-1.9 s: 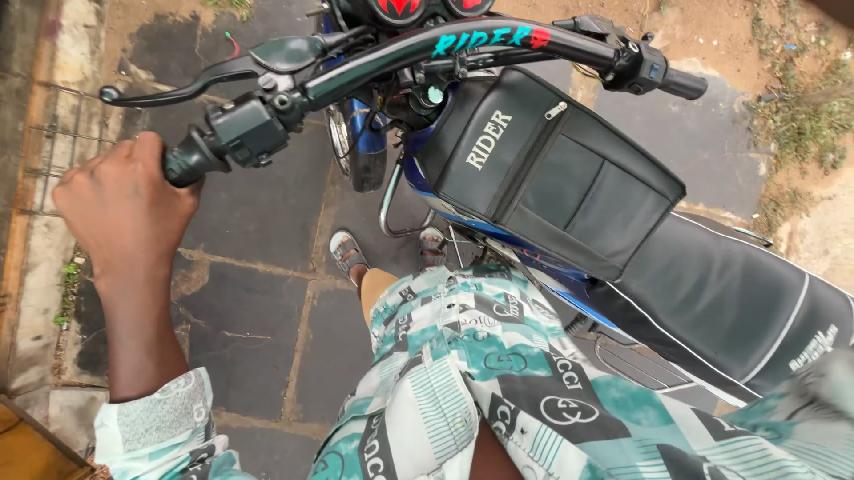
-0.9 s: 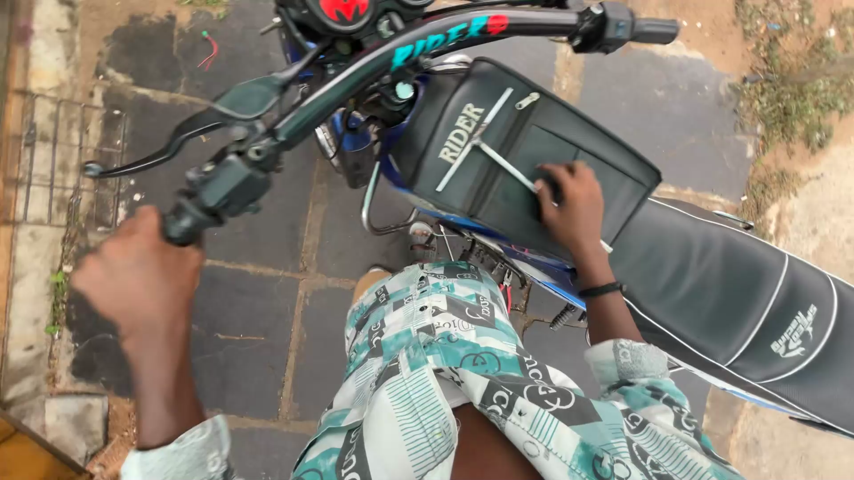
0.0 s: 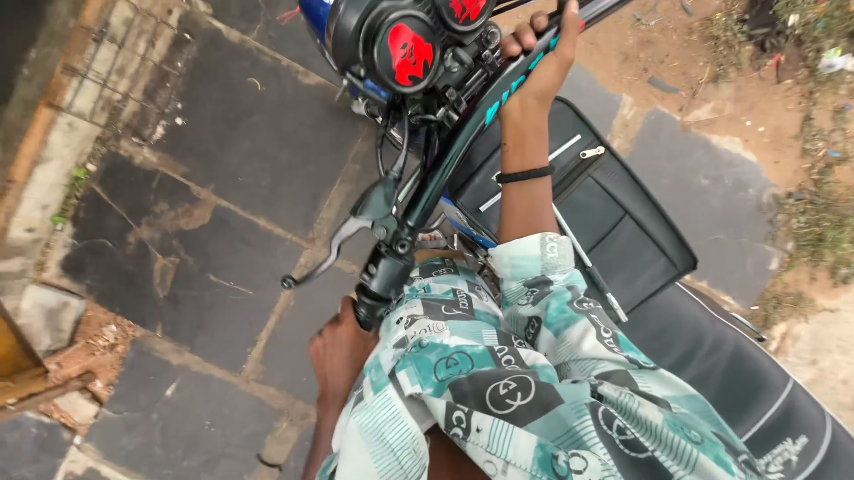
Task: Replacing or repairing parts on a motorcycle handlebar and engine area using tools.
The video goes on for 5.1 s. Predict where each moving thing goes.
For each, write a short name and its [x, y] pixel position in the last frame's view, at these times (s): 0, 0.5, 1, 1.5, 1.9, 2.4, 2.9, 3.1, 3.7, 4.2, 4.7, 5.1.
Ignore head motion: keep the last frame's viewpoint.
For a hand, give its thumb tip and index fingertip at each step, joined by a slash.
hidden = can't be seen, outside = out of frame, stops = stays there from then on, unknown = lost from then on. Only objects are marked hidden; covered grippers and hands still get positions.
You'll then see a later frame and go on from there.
silver T-handle socket wrench: [566, 231] [566, 231] [566, 231] [566, 231] [537, 229] [526, 242] [543, 241] [560, 246] [583, 277] stops
black motorcycle handlebar with RIDER sticker: [514, 84] [487, 68] [436, 31] [434, 21] [407, 38] [400, 35] [427, 9] [434, 14] [435, 27] [453, 40] [456, 51] [463, 44]
left hand: [367, 314]/[349, 309] [381, 317]/[364, 315] [345, 295]/[326, 305] [341, 295]/[321, 279] [306, 307]/[304, 271] [284, 297]/[305, 285] [311, 289]/[304, 259] [328, 296]/[298, 277] [304, 294]/[264, 251] [336, 290]/[290, 256] [341, 301]/[304, 270] [335, 290]/[303, 257]
right hand: [576, 10]/[551, 9] outside/[517, 12] outside [547, 102]/[550, 80] [582, 242]/[588, 229] [567, 246]/[574, 234] [571, 235]/[581, 221] [573, 236]/[584, 219] [665, 140]/[659, 130] outside outside outside

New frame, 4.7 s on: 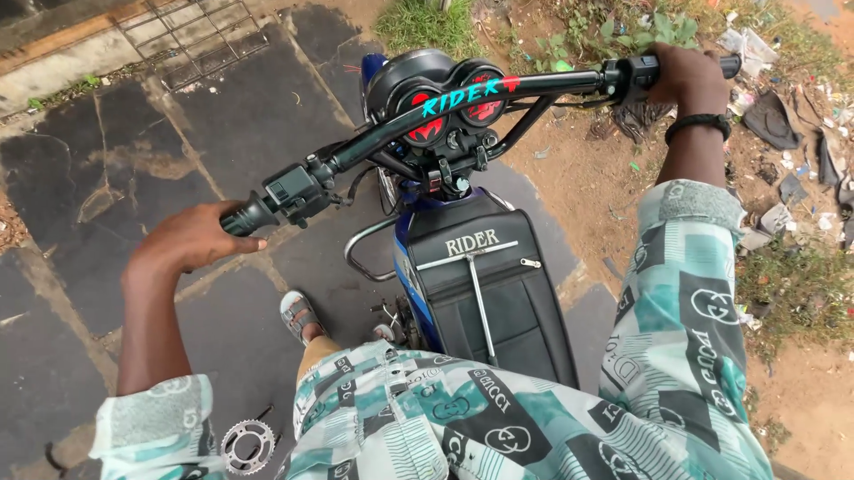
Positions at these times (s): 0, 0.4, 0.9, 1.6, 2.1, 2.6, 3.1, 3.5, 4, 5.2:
black motorcycle handlebar with RIDER sticker: [459, 97] [467, 96] [417, 71] [435, 63] [451, 76] [450, 79] [457, 80] [464, 83] [457, 97] [464, 85]
left hand: [267, 250]/[247, 214] [267, 237]/[253, 202] [242, 222]/[221, 213] [243, 236]/[230, 216] [270, 247]/[256, 224] [268, 244]/[259, 218] [266, 247]/[257, 214] [262, 251]/[259, 224] [262, 253]/[256, 216] [274, 250]/[257, 241]
right hand: [653, 97]/[645, 61] [648, 106]/[656, 59] [532, 269]/[539, 250] [557, 250]/[561, 239] [471, 85]/[488, 77] [454, 68]/[488, 61] [463, 73]/[493, 66] [467, 77]/[500, 70] [464, 90]/[492, 84] [564, 248]/[561, 242]

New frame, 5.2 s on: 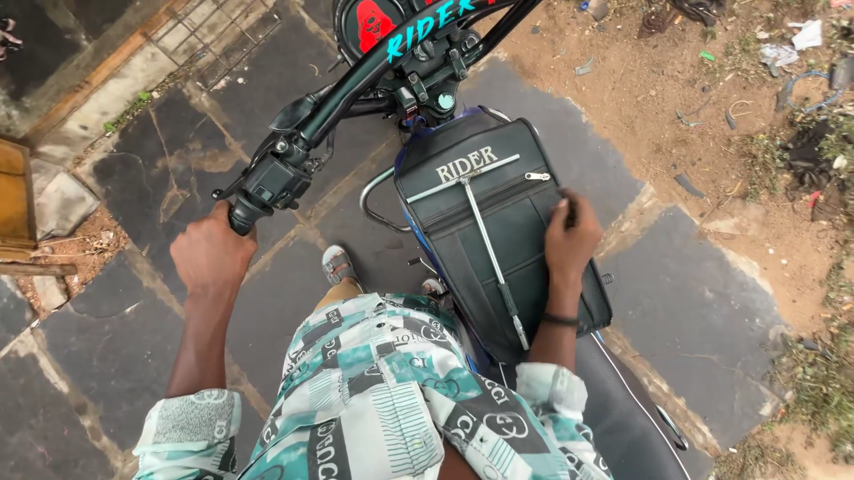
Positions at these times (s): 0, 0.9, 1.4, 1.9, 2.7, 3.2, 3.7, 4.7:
silver T-handle socket wrench: [486, 237] [509, 143] [491, 127] [502, 141] outside outside [526, 146] [496, 126]
black motorcycle handlebar with RIDER sticker: [430, 24] [440, 33] [441, 38] [441, 41] [440, 52] [442, 52] [446, 40] [449, 43]
left hand: [247, 227]/[230, 219] [252, 226]/[238, 219] [253, 229]/[242, 220] [254, 230]/[241, 217] [268, 252]/[257, 226] [267, 248]/[255, 220] [259, 236]/[253, 217] [263, 237]/[259, 223]
right hand: [563, 204]/[562, 197] [481, 195]/[482, 174] [472, 190]/[490, 168] [477, 196]/[493, 174] [519, 9]/outside [543, 27]/[520, 8] [493, 195]/[517, 172] [490, 180]/[507, 155]

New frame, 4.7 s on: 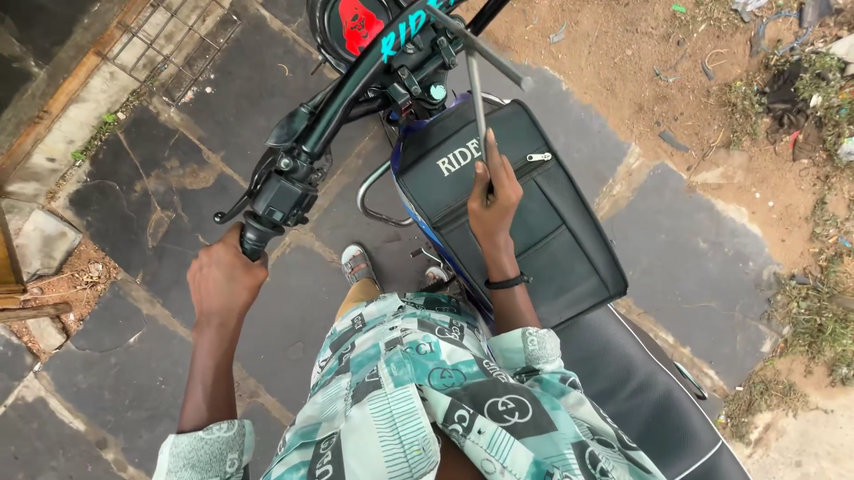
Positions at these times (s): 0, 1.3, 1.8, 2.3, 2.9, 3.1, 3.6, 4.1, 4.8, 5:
silver T-handle socket wrench: [478, 104] [506, 207] [496, 210] [579, 185] [504, 103] [503, 104] [505, 109] [478, 100] [484, 77] [472, 92]
black motorcycle handlebar with RIDER sticker: [416, 23] [405, 27] [418, 33] [428, 41] [435, 38] [433, 39] [437, 47] [417, 55] [402, 38] [402, 38]
left hand: [255, 255]/[248, 242] [249, 269]/[239, 248] [257, 267]/[250, 252] [257, 255]/[241, 240] [265, 250]/[246, 241] [263, 249]/[244, 239] [272, 251]/[248, 235] [272, 250]/[244, 222] [478, 85]/[473, 57] [485, 98]/[477, 86]
right hand: [481, 161]/[496, 132] [502, 241]/[509, 219] [492, 232]/[506, 226] [513, 154]/[517, 144] [457, 102]/[461, 100] [456, 104]/[461, 102] [455, 104]/[460, 104] [425, 99]/[433, 95] [473, 111]/[480, 107] [497, 98]/[512, 84]

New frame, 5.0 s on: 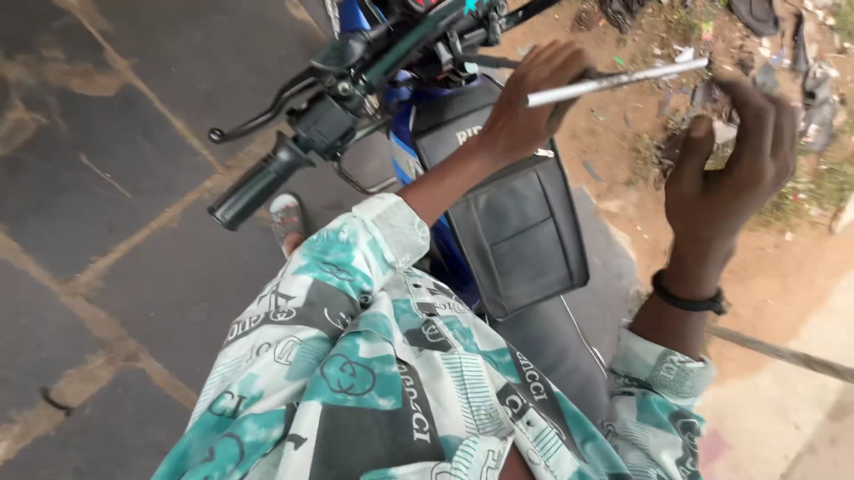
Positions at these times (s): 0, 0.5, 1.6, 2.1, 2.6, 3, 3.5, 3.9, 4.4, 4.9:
silver T-handle socket wrench: [580, 75] [593, 70] [578, 87] [467, 72] [71, 366] [172, 315] [306, 260] [494, 160] [688, 29] outside
black motorcycle handlebar with RIDER sticker: [476, 3] [476, 3] [476, 3] [476, 3] [476, 3] [476, 3] [476, 3] [476, 3] outside outside
left hand: [597, 84]/[588, 70] [612, 76]/[599, 62] [567, 86]/[570, 75] [496, 36]/[480, 54] [32, 286]/[77, 287] [205, 275]/[233, 275] [394, 257]/[423, 234] [345, 184]/[338, 146] [441, 33]/outside [436, 31]/outside
right hand: [704, 105]/[704, 89] [719, 57]/outside [634, 109]/[592, 84] [683, 184]/[693, 171] [578, 211]/[572, 204] [547, 215]/[545, 207] [418, 267]/[419, 237] [491, 238]/[484, 236] [663, 151]/[684, 119] [690, 89]/[700, 45]

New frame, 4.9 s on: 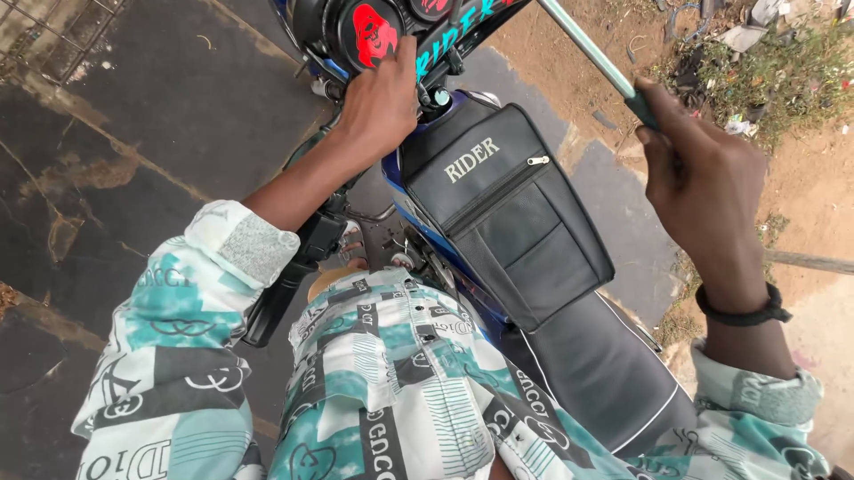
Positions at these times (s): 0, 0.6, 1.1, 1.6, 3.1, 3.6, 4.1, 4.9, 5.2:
silver T-handle socket wrench: [584, 44] [640, 1] [558, 11] [624, 65] [523, 203] [552, 222] stops
black motorcycle handlebar with RIDER sticker: [454, 36] [451, 30] [458, 33] [441, 28] [439, 6] [472, 42] [522, 33] [513, 24] [522, 21]
left hand: [407, 93]/[405, 52] [406, 92]/[402, 45] [405, 91]/[405, 49] [422, 79]/[402, 43] [412, 59]/[398, 31] [367, 311]/[302, 264] [317, 247]/[271, 166] [312, 229]/[293, 178] [313, 230]/[294, 179]
right hand: [653, 125]/[653, 86] [657, 30]/[655, 20] [626, 62]/[613, 30] [590, 192]/[591, 171] [559, 274]/[565, 263] outside [689, 31]/outside outside outside

